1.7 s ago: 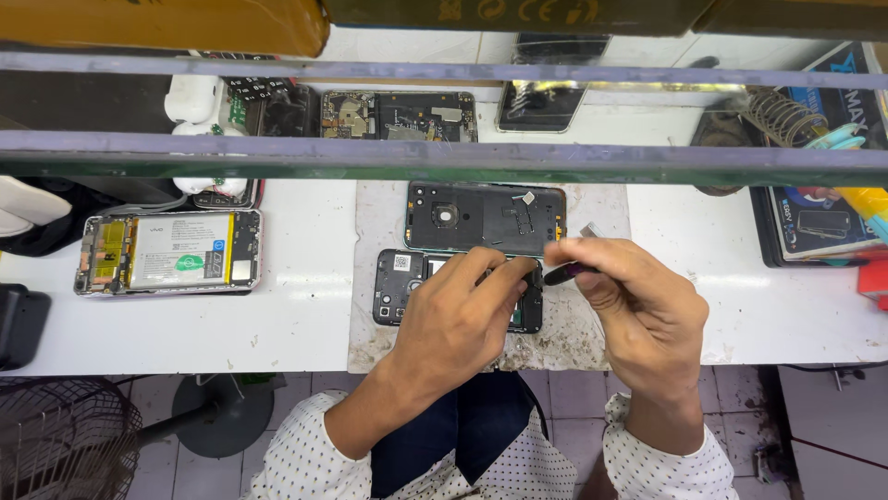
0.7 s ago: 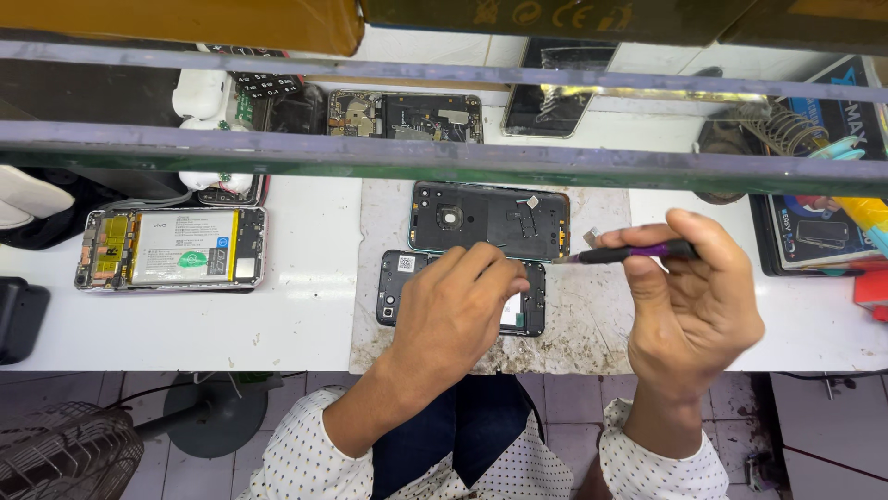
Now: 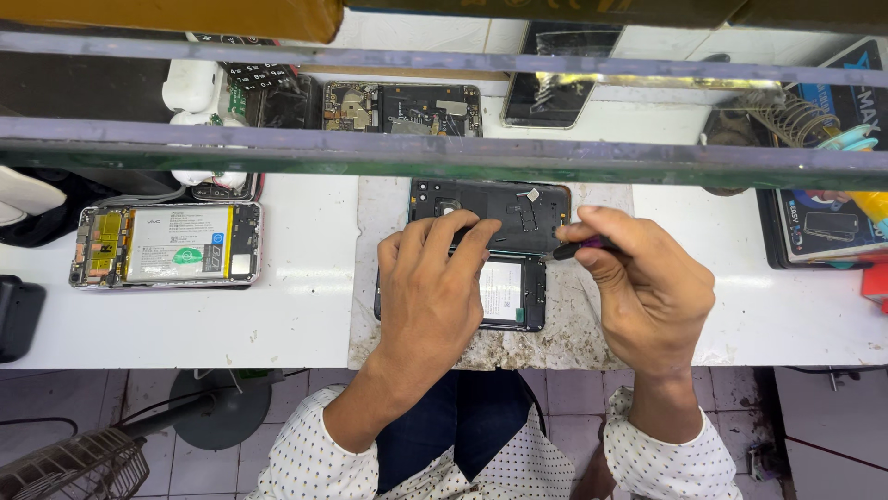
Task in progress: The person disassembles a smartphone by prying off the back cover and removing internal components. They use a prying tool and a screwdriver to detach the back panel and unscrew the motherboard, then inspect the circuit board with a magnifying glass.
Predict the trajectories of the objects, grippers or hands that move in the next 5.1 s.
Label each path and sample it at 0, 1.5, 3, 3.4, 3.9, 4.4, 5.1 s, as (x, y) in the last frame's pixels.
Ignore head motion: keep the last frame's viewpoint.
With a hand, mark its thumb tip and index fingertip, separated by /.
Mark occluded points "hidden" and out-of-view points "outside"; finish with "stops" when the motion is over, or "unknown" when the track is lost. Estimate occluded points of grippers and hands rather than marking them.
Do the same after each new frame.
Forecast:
black and purple screwdriver: (583, 246) (573, 233) (590, 227) (564, 236) (565, 233) (555, 253) (616, 250)
left hand: (476, 257)/(490, 224) (563, 256)/(555, 223) (489, 242)/(506, 214) (547, 259)/(539, 234) (552, 260)/(547, 222) (552, 268)/(542, 229) (523, 258)/(519, 245)
right hand: (577, 246)/(587, 213) (566, 253)/(572, 207) (578, 231)/(598, 181) (546, 268)/(559, 212) (562, 242)/(556, 206) (544, 248)/(545, 212) (626, 243)/(660, 204)

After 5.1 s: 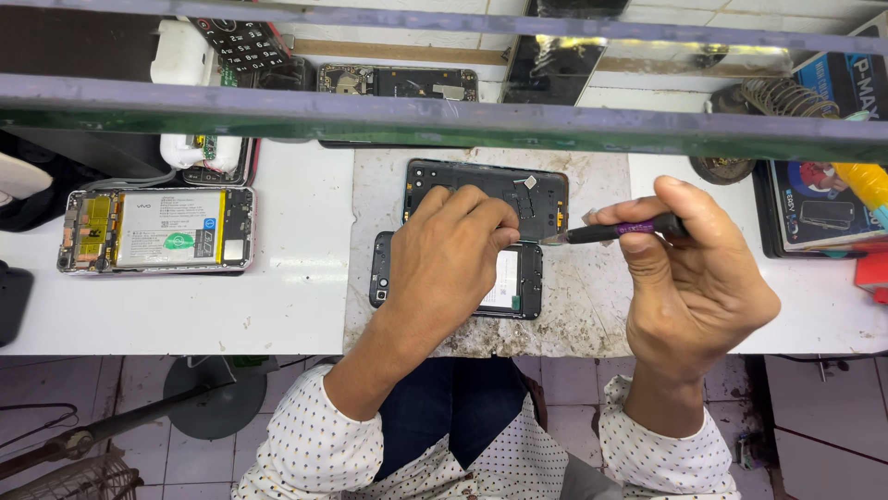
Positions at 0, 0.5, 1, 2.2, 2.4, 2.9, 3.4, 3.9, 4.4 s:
black and purple screwdriver: (613, 231) (598, 256) (593, 271) (553, 277) (570, 269) (637, 267) (600, 295) (561, 308) hidden
left hand: (519, 241)/(515, 228) (480, 223)/(504, 198) (533, 256)/(549, 234) (564, 303)/(557, 263) (570, 300)/(566, 256) (537, 281)/(537, 269) (492, 219)/(509, 181) (553, 312)/(569, 301) (546, 318)/(549, 276)
right hand: (623, 223)/(658, 183) (600, 245)/(628, 204) (582, 266)/(612, 231) (560, 300)/(571, 257) (569, 285)/(571, 246) (645, 260)/(687, 249) (606, 284)/(625, 262) (581, 296)/(583, 281) (543, 329)/(553, 291)

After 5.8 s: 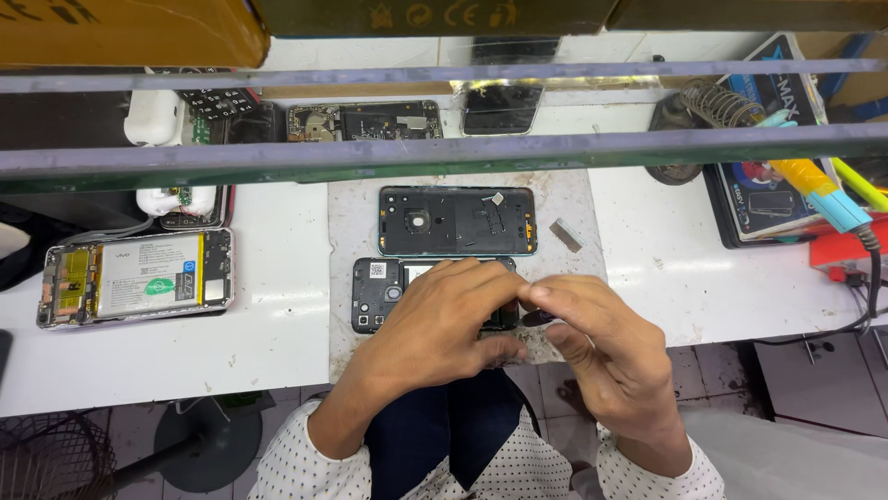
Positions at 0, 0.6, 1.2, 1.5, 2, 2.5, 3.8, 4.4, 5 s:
black and purple screwdriver: (537, 317) (532, 328) (527, 339) (537, 326) (558, 315) (529, 329) (524, 318) hidden hidden
left hand: (527, 361)/(522, 301) (517, 335)/(518, 308) (515, 360)/(515, 311) (511, 341)/(507, 324) (465, 281)/(476, 248) (519, 352)/(527, 337) (538, 351)/(513, 321) (547, 340)/(508, 313) (552, 339)/(505, 307)
right hand: (540, 337)/(536, 304) (536, 341)/(545, 308) (519, 357)/(528, 321) (554, 323)/(557, 299) (560, 309)/(576, 282) (538, 317)/(536, 303) (518, 346)/(528, 299) (527, 373)/(519, 305) (518, 372)/(518, 301)

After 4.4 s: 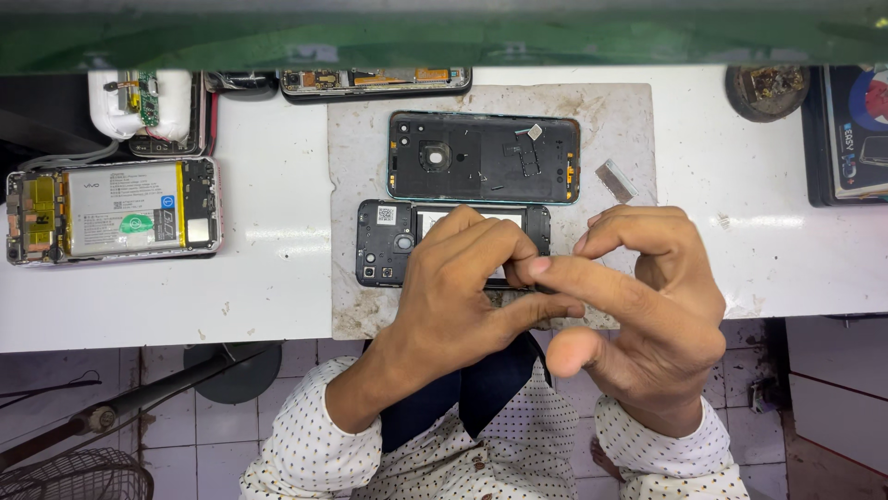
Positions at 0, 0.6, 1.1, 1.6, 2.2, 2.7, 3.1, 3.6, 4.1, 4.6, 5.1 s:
black and purple screwdriver: hidden hidden hidden (560, 290) (591, 296) (630, 278) (704, 213) (716, 209) (742, 199) (712, 217) (725, 233)
small black plastic phone speaker cover: (538, 231) (538, 231) (538, 231) (538, 231) (538, 231) (538, 231) (538, 231) (538, 231) (572, 236) (550, 248) (523, 251)
left hand: (575, 305)/(531, 267) (582, 305)/(529, 261) (550, 319)/(549, 263) (536, 307)/(541, 276) (531, 315)/(534, 301) (521, 302)/(523, 295) (527, 271)/(528, 263) (581, 280)/(594, 175) (582, 283)/(601, 166) (554, 281)/(577, 177) (532, 293)/(543, 206)
right hand: (548, 368)/(548, 272) (537, 362)/(548, 269) (573, 296)/(567, 274) (560, 295)/(579, 259) (588, 301)/(605, 263) (640, 279)/(687, 241) (733, 212)/(795, 167) (744, 197)/(827, 152) (745, 201)/(833, 141) (752, 195)/(818, 144) (713, 209)/(742, 149)

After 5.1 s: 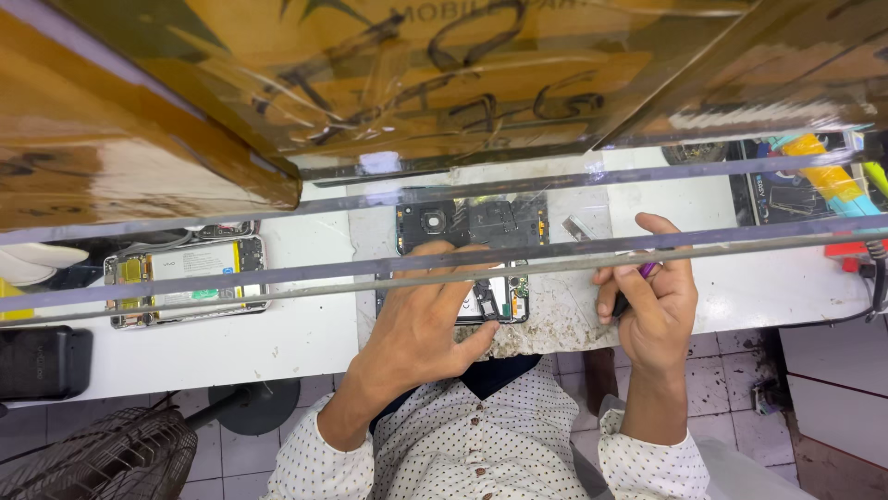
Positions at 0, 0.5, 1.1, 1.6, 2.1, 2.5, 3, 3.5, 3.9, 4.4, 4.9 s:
black and purple screwdriver: (637, 279) (641, 276) (636, 281) (640, 276) (577, 290) (532, 294) (524, 305) (529, 303) (521, 308) (523, 307) (528, 312)
left hand: (493, 329)/(494, 264) (520, 313)/(510, 256) (496, 285)/(509, 264) (500, 280)/(505, 256) (498, 281)/(506, 263) (483, 288)/(496, 261) (479, 296)/(490, 270) (477, 303)/(489, 282) (474, 303)/(486, 284) stops
right hand: (625, 262)/(641, 218) (620, 263)/(635, 223) (611, 268)/(628, 226) (612, 269)/(630, 231) (537, 291)/(538, 272) (502, 300)/(526, 293) (501, 300)/(519, 288) (505, 308)/(519, 298) (502, 313)/(515, 312) (504, 310)/(518, 294) (512, 312)/(517, 290)

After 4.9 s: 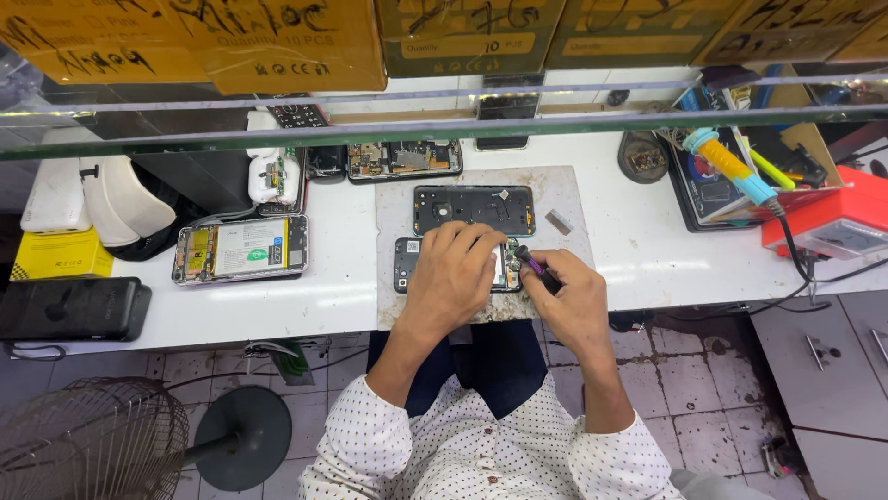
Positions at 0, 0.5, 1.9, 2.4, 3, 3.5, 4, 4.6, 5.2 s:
black and purple screwdriver: (538, 268) (538, 262) (537, 263) (538, 262) (537, 263) (535, 263) (537, 266) (532, 268) (528, 293)
left hand: (491, 257)/(501, 237) (496, 252)/(501, 224) (501, 256)/(509, 232) (503, 257)/(504, 244) (508, 265)/(501, 247) (506, 268)/(492, 250) (479, 268)/(500, 252) (464, 271)/(506, 251) (470, 271)/(505, 253)

